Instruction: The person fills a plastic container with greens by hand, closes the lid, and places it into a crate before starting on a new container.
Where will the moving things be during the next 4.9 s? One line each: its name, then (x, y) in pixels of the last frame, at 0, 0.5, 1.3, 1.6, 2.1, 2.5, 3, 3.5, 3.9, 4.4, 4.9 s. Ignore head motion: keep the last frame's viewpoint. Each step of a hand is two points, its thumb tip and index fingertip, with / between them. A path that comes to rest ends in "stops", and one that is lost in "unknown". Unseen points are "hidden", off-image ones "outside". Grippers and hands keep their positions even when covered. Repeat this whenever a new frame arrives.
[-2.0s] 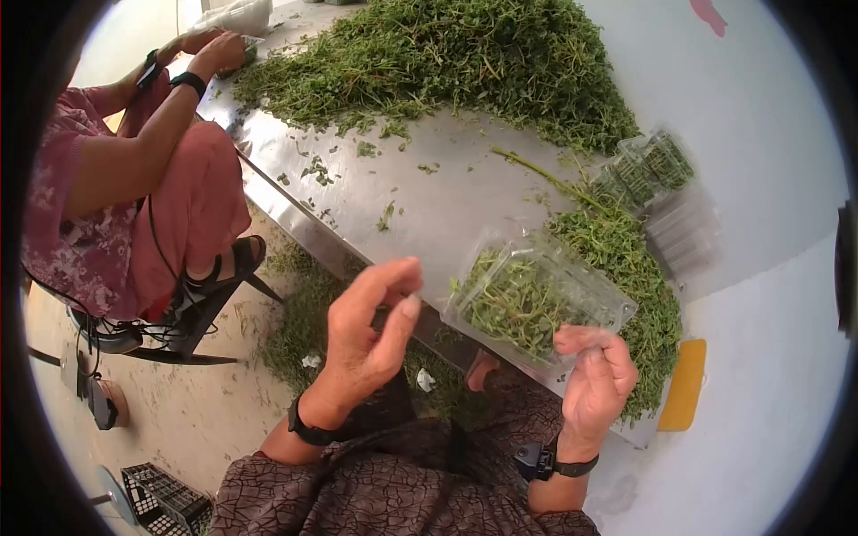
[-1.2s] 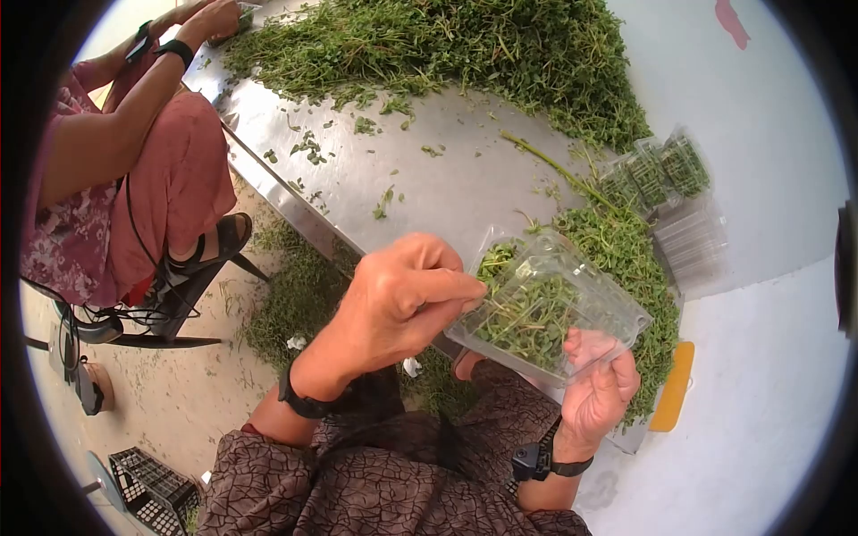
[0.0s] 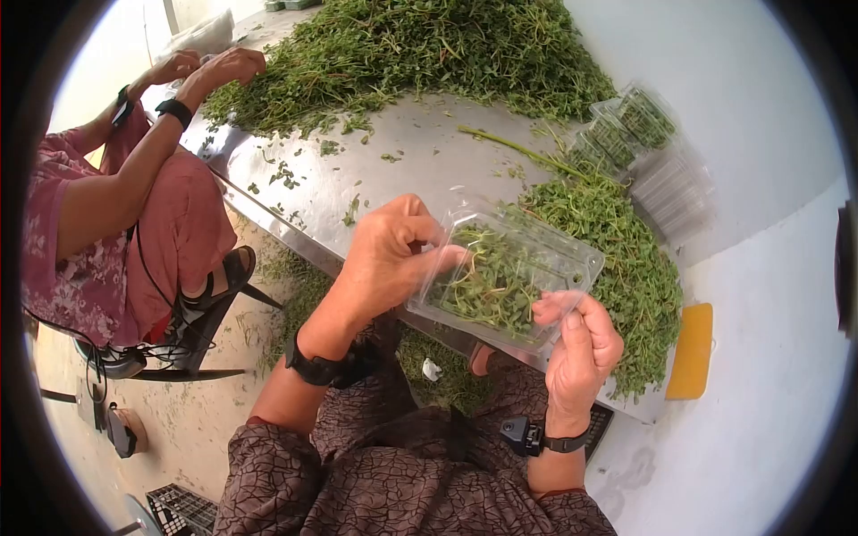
clear plastic clamshell of greens: (499, 279) (495, 277) (497, 280) (496, 281) (486, 320) (473, 368) (459, 456) (461, 474) (457, 476) stops
left hand: (462, 254)/(428, 255) (424, 234)/(444, 230) (446, 236)/(447, 215) (444, 232)/(452, 219) (430, 268)/(441, 256) (424, 304)/(426, 303) (408, 420)/(409, 421) (413, 458)/(405, 452) (406, 447)/(401, 446) (403, 456)/(408, 449) (401, 452)/(414, 449)
right hand: (569, 315)/(554, 294) (572, 311)/(560, 293) (560, 306)/(559, 294) (564, 301)/(572, 277) (564, 286)/(554, 283) (551, 335)/(546, 332) (523, 436)/(524, 425) (514, 469)/(523, 468) (508, 468)/(516, 467) (514, 468)/(508, 453) (517, 466)/(509, 458)

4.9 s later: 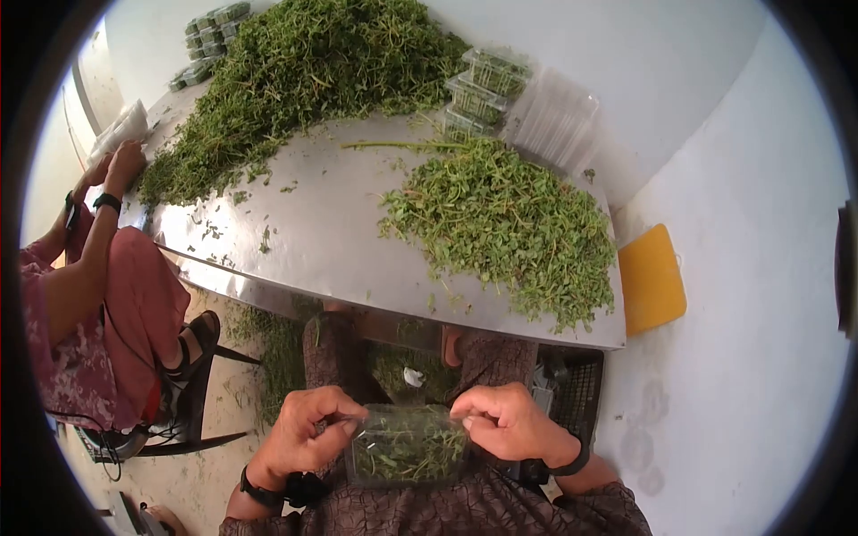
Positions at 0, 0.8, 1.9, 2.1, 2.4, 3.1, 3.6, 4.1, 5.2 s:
clear plastic clamshell of greens: (408, 445) (407, 439) (408, 436) (409, 436) (411, 418) (417, 312) (404, 270) (462, 295) (524, 328)
left hand: (349, 428)/(358, 421) (345, 425)/(362, 416) (353, 413)/(373, 404) (358, 410)/(375, 402) (362, 384)/(378, 366) (352, 364)/(354, 285) (358, 305)/(364, 252) (426, 342)/(410, 275) (503, 378)/(474, 298)
right hand: (470, 421)/(457, 413) (471, 423)/(466, 419) (474, 413)/(464, 410) (474, 412)/(463, 409) (483, 397)/(470, 394) (511, 324)/(500, 313) (485, 301)/(473, 294) (540, 338)/(529, 336) (574, 378)/(569, 369)

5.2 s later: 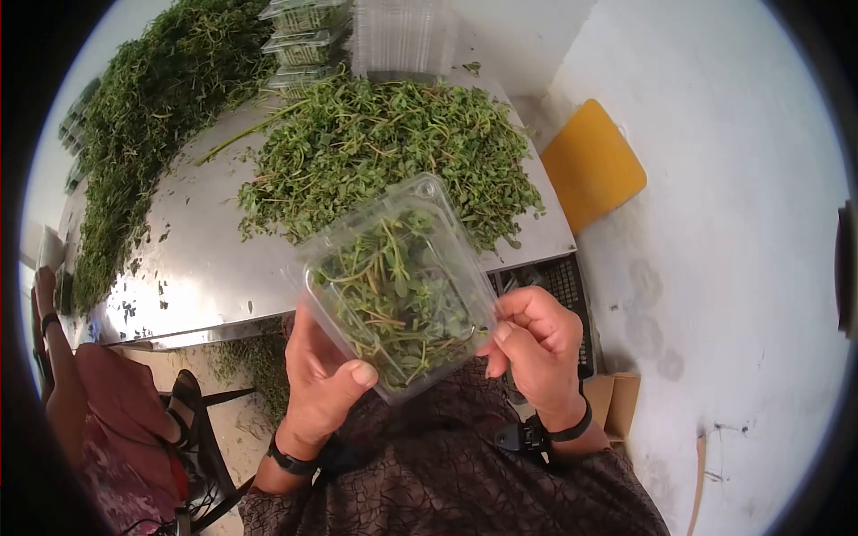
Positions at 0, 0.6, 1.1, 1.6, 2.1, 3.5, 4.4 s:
clear plastic clamshell of greens: (399, 288) (392, 290) (455, 268) (643, 280) (562, 328) (547, 327) hidden
left hand: (373, 371)/(335, 272) (371, 373)/(336, 270) (442, 353)/(395, 245) (501, 309)/(509, 255) (460, 296)/(476, 264) (482, 282)/(464, 266) (476, 303)/(471, 270)
right hand: (500, 324)/(488, 315) (492, 330)/(483, 315) (526, 359)/(534, 276) (668, 317)/(664, 299) (572, 338)/(570, 343) (547, 332)/(542, 336) (526, 342)/(524, 343)

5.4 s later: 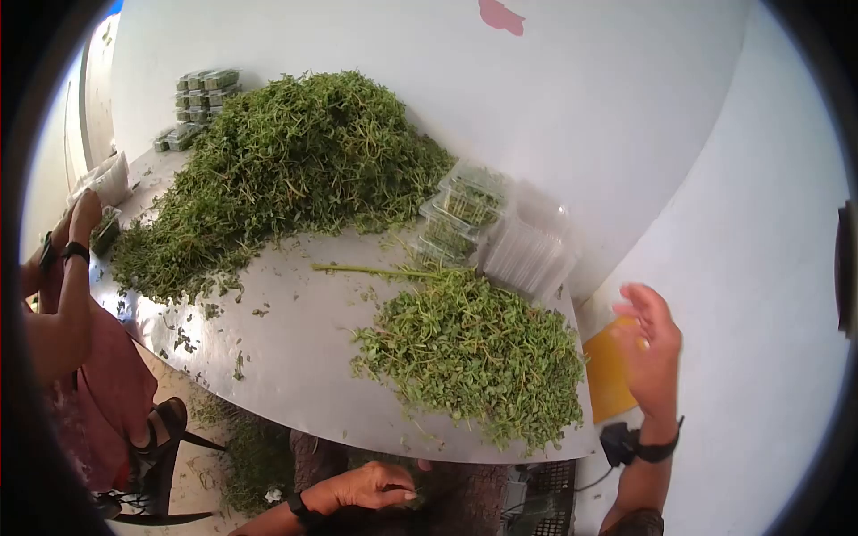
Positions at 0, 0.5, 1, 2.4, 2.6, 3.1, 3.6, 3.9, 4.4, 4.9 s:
clear plastic clamshell of greens: (475, 196) (475, 196) (461, 194) (478, 198) (505, 290) (459, 453) (465, 466) (523, 494) (621, 492) (541, 521)
left hand: (410, 500)/(414, 494) (384, 463)/(391, 456) (393, 471)/(394, 464) (401, 478)/(406, 475) (401, 495)/(419, 491) (388, 516)/(426, 432) (447, 519)/(413, 466) outside/(469, 480) (546, 493)/(553, 454) (513, 456)/(522, 435)
right hand: (615, 328)/(628, 293) (456, 206)/(497, 176) (440, 186)/(490, 183) (547, 173)/(524, 175) (593, 296)/(550, 255) (473, 527)/(523, 440) outside/(574, 477) outside/(572, 487) (629, 512)/(627, 506) (553, 527)/(544, 528)

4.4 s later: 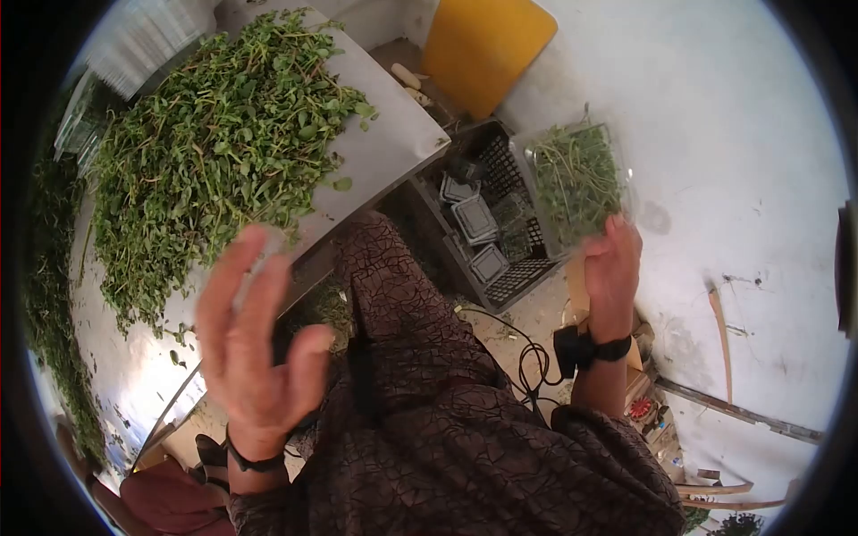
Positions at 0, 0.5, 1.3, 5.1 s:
clear plastic clamshell of greens: (579, 181) (519, 238) (483, 215) hidden
left hand: (338, 328)/(274, 251) (265, 279)/(250, 235) (289, 292)/(249, 250) unknown
right hand: (612, 217)/(603, 204) (536, 241)/(529, 245) (497, 214)/(495, 226) unknown

